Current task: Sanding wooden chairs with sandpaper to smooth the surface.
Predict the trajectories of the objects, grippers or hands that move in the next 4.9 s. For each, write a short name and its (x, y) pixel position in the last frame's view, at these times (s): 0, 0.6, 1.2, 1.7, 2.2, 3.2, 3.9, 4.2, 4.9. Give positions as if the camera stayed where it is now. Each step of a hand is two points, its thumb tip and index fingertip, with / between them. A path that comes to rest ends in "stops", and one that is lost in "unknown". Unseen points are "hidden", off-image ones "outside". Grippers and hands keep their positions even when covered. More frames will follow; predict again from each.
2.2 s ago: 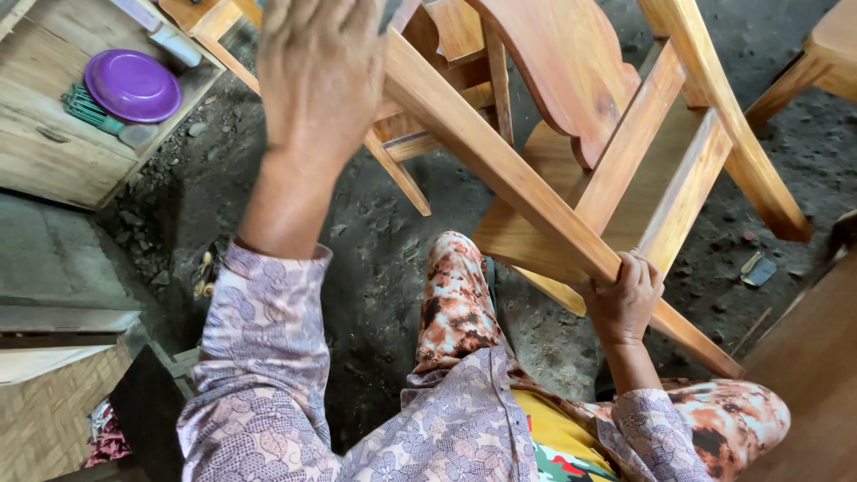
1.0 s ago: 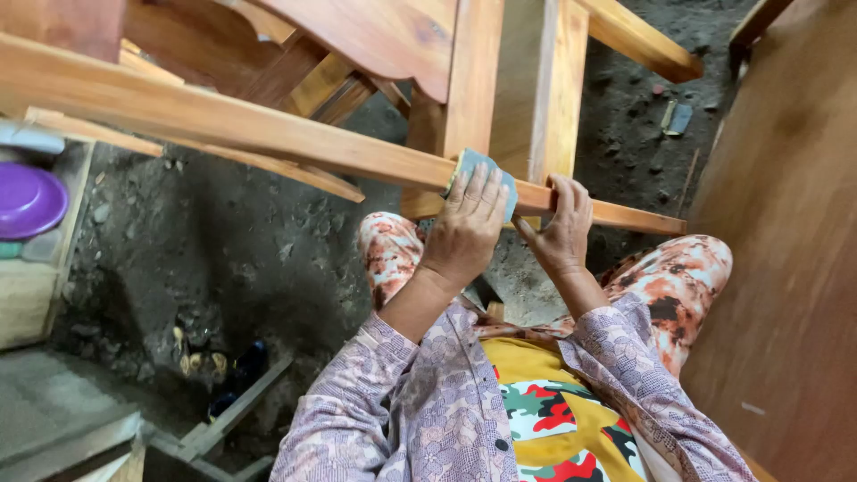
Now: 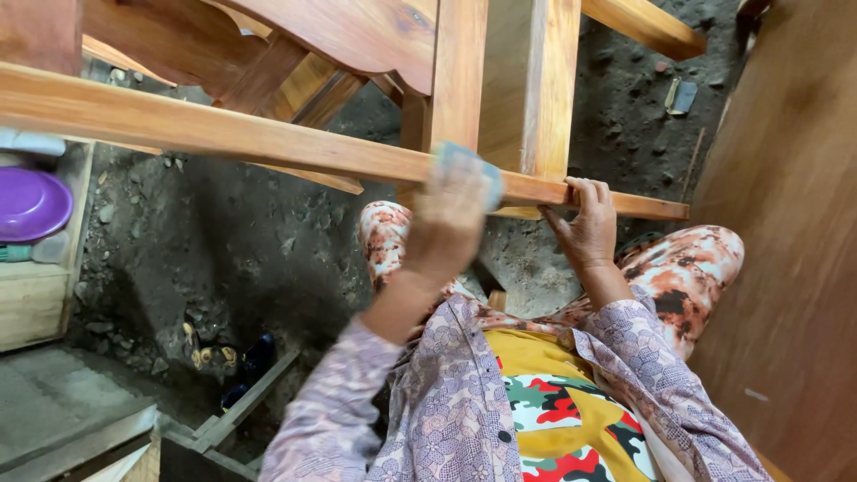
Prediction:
wooden chair: (458, 100) (460, 98) (455, 110) (455, 110) (455, 110) (434, 106) (438, 113) (440, 112) (436, 97)
gray sandpaper piece: (466, 174) (439, 164) (498, 194) (569, 167) (520, 181) (488, 187) (493, 183) (565, 187) (553, 158)
left hand: (475, 197)/(486, 174) (453, 183)/(460, 157) (467, 191)/(473, 185) (467, 216)/(469, 195) (442, 229)/(445, 212) (315, 123)/(229, 172) (317, 127)/(245, 169) stops
right hand: (543, 211)/(567, 179) (546, 220)/(570, 181) (501, 222)/(515, 179) (567, 186)/(569, 151) (520, 208)/(510, 186) (486, 226)/(478, 201) (493, 218)/(485, 195) (561, 208)/(557, 191) (553, 171)/(549, 149)

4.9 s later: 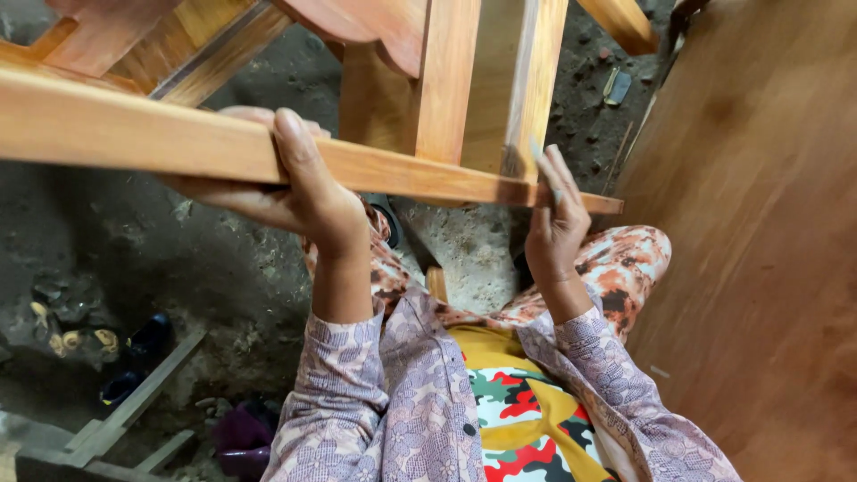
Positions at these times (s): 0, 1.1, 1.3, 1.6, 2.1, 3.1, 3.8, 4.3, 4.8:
wooden chair: (445, 96) outside outside (438, 11) (445, 42) (508, 46) (538, 39) (496, 61) (504, 33)
gray sandpaper piece: (542, 167) (544, 33) outside (548, 15) (528, 153) (514, 124) (594, 116) (658, 97) (677, 65)
left hand: (276, 122)/(155, 165) (286, 116)/(211, 97) (286, 123)/(225, 105) (291, 130)/(205, 120) (293, 134)/(196, 147) (461, 84)/(347, 73) (499, 89)/(468, 72) outside outside
right hand: (542, 182)/(539, 157) (538, 58)/(535, 34) outside (545, 49)/(541, 20) (532, 172)/(527, 153) (524, 187)/(513, 130) (576, 165)/(593, 101) (581, 94)/(661, 57) (589, 61)/(694, 20)

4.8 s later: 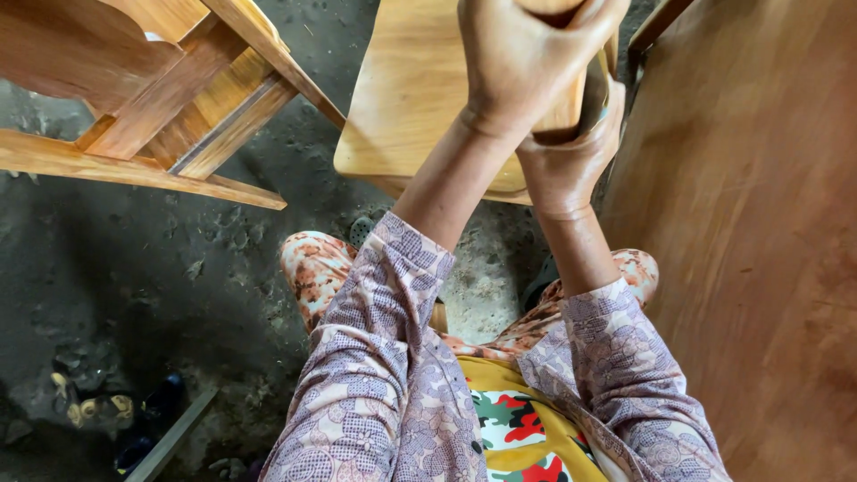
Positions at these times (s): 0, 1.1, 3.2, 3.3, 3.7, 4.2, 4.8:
wooden chair: (449, 94) (544, 54) (608, 41) (609, 44) (596, 54) (601, 36) (601, 36)
gray sandpaper piece: (592, 104) outside hidden hidden hidden hidden (516, 227)
left hand: outside/(572, 21) (394, 75)/(360, 61) (475, 7)/outside (476, 6)/outside (473, 13)/(466, 0) (469, 20)/(436, 15) (506, 210)/(506, 199)
right hand: (521, 108)/(596, 69) outside outside outside unknown

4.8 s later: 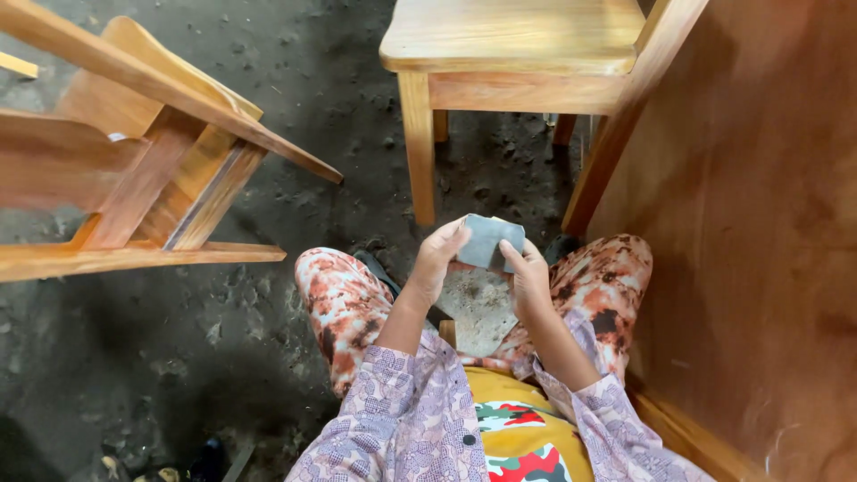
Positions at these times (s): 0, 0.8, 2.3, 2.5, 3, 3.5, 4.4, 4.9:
gray sandpaper piece: (487, 242) (435, 253) (586, 72) (533, 75) (664, 14) outside outside outside
left hand: (471, 229)/(474, 217) (415, 246)/(422, 252) (421, 30)/(412, 31) (421, 34)/(418, 32) (412, 17)/(420, 18) (409, 21)/(418, 22) stops
right hand: (503, 239)/(503, 235) (488, 275)/(485, 264) (588, 84)/(595, 62) (554, 80)/(549, 54) (648, 44)/(665, 20) outside outside outside

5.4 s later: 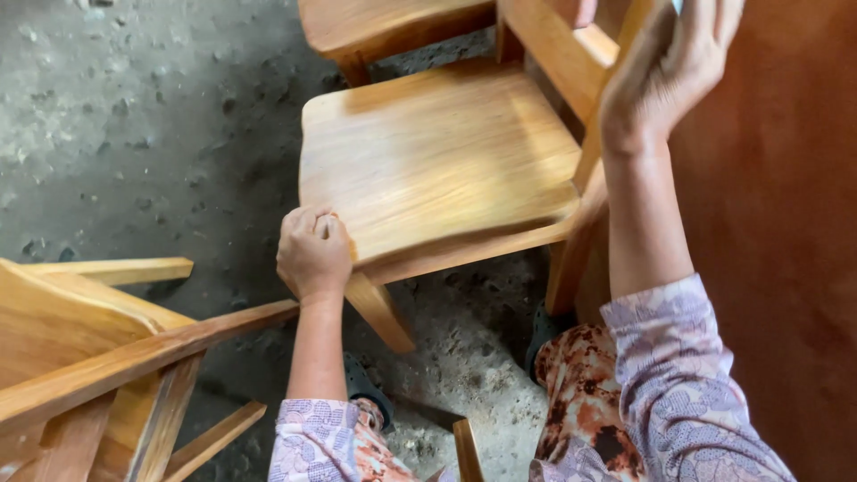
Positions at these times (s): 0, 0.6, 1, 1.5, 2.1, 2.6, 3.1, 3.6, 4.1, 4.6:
gray sandpaper piece: (676, 7) (600, 229) (579, 447) (639, 358) outside hidden outside outside outside (619, 163)
left hand: (325, 225)/(333, 211) (352, 226)/(340, 205) (390, 287)/(355, 228) (380, 272)/(371, 207) (387, 280)/(382, 178) (379, 257)/(381, 172) (364, 255)/(381, 170) (363, 261)/(381, 171) (382, 275)/(387, 177) (374, 286)/(380, 186)
right hand: outside (600, 255)/(607, 226) (578, 462)/(584, 448) (650, 376)/(645, 351) outside unknown

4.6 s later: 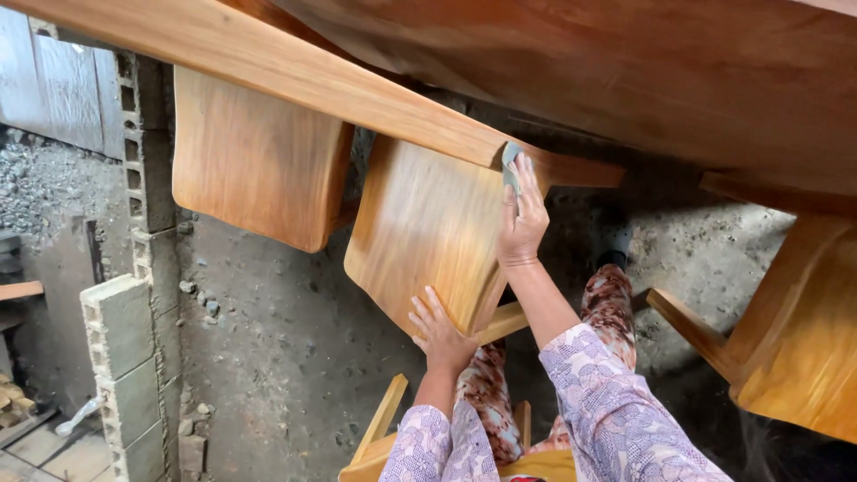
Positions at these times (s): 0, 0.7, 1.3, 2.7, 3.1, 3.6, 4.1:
gray sandpaper piece: (510, 163) (515, 171) (351, 98) (382, 112) (464, 121) (592, 194) (552, 169)
left hand: (485, 338)/(426, 289) (477, 343)/(426, 288) (483, 330)/(424, 289) (477, 328)/(415, 292) (480, 338)/(420, 291) (485, 341)/(427, 292) (505, 256)/(482, 210)
right hand: (509, 186)/(510, 162) (518, 183)/(516, 162) (351, 131)/(343, 94) (385, 144)/(378, 117) (479, 149)/(471, 120) (590, 204)/(589, 188) (550, 194)/(553, 173)

